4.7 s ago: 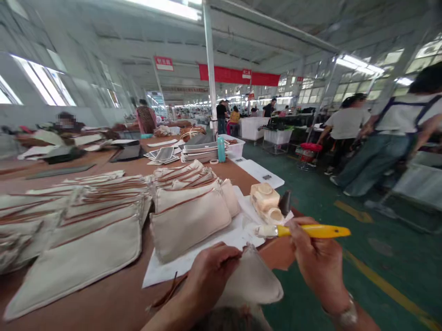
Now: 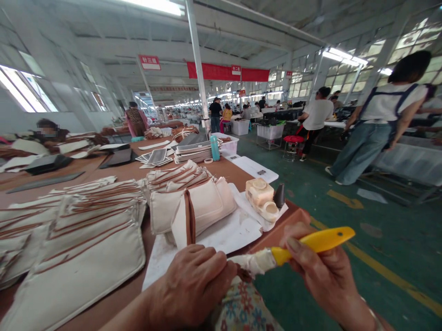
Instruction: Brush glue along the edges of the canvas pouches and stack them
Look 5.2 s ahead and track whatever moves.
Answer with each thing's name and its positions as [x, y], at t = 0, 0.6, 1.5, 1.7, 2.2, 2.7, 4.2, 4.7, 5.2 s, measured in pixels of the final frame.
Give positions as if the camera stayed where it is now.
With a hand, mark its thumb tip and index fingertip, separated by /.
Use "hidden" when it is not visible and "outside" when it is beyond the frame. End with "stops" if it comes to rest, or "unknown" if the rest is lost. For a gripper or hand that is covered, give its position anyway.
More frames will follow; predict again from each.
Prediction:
yellow-handled glue brush: [294, 251] [333, 246] [285, 239] [278, 230] [250, 221] [267, 223] hidden hidden hidden
cream canvas pouch with brown zipper: [193, 234] [210, 239] [195, 284] [197, 285] [202, 293] [203, 300] [53, 310] [92, 259] [92, 259]
cream canvas pouch with brown zipper: [190, 204] [190, 204] [190, 204] [190, 204] [190, 204] [190, 204] [190, 204] [186, 198] [205, 208]
left hand: [232, 275]/[232, 275] [247, 242]/[233, 236] [219, 240]/[213, 236] [218, 243]/[213, 242] [221, 258]/[213, 254] [227, 265]/[226, 271] [112, 223]/[109, 229] [205, 186]/[202, 184] [216, 198]/[218, 200]
right hand: [294, 241]/[292, 250] [331, 241]/[326, 246] [284, 229]/[286, 241] [274, 223]/[276, 233] [244, 214]/[249, 225] [260, 215]/[261, 227] unknown

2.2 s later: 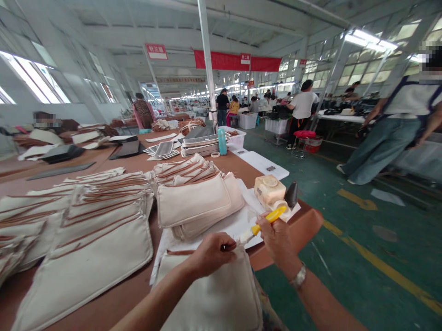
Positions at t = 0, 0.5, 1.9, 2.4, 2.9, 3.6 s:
yellow-handled glue brush: [264, 222] [284, 226] hidden hidden hidden [301, 237]
cream canvas pouch with brown zipper: [211, 292] [212, 301] [64, 300] [101, 251] stops
cream canvas pouch with brown zipper: [193, 200] [193, 200] [193, 200] [193, 201] [212, 220] [231, 295]
left hand: [231, 259]/[223, 254] [238, 268]/[236, 275] [119, 217]/[117, 222] [213, 181]/[210, 178] [226, 195]/[227, 197] [249, 255]/[253, 258]
right hand: [258, 215]/[262, 227] [276, 217]/[276, 230] unknown

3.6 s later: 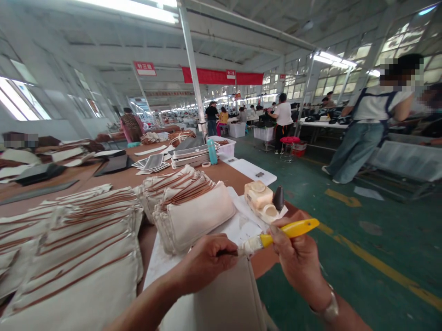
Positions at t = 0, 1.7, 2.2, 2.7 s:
yellow-handled glue brush: [278, 236] [352, 247] [332, 246] [344, 249]
cream canvas pouch with brown zipper: [218, 299] hidden [235, 242] [234, 262]
right hand: [279, 227]/[276, 233] [377, 237]/[364, 252] [352, 234]/[339, 246] [351, 239]/[344, 247]

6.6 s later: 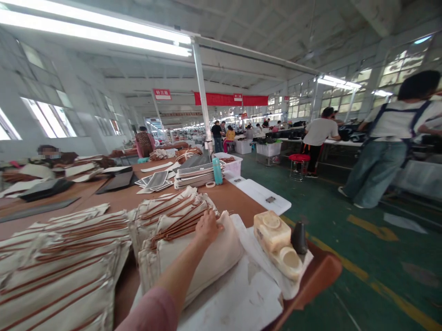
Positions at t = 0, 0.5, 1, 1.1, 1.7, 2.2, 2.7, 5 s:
cream canvas pouch with brown zipper: [200, 253] [208, 293] outside outside outside outside hidden hidden

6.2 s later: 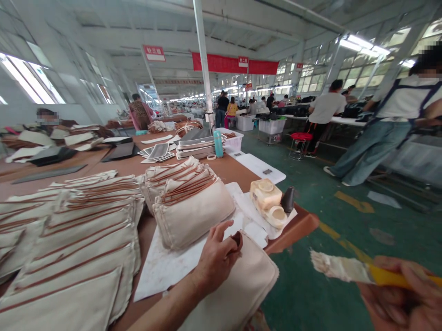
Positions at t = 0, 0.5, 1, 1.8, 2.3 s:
yellow-handled glue brush: [380, 276] [382, 282] [349, 270] [293, 229] hidden
cream canvas pouch with brown zipper: [233, 285] [232, 299] [228, 292] [244, 302] [244, 317]
left hand: [235, 250]/[234, 253] [238, 276]/[238, 279] [234, 254]/[235, 247] [253, 263]/[249, 278] [255, 278]/[258, 289]
right hand: [399, 273]/[385, 265] [390, 272]/[381, 268] [345, 254]/[340, 259] [290, 220]/[289, 228] unknown

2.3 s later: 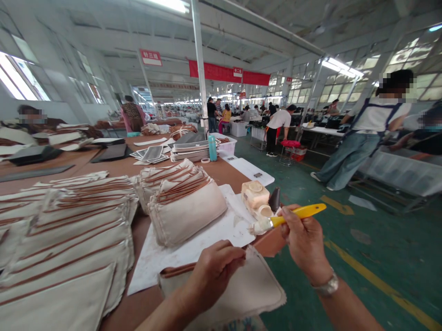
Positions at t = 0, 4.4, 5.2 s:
yellow-handled glue brush: hidden [309, 224] [274, 217]
cream canvas pouch with brown zipper: [231, 290] hidden [85, 247]
cream canvas pouch with brown zipper: [191, 212] [192, 205] [204, 207]
left hand: [241, 259]/[243, 268] [209, 189]/[203, 188] [214, 198]/[211, 205]

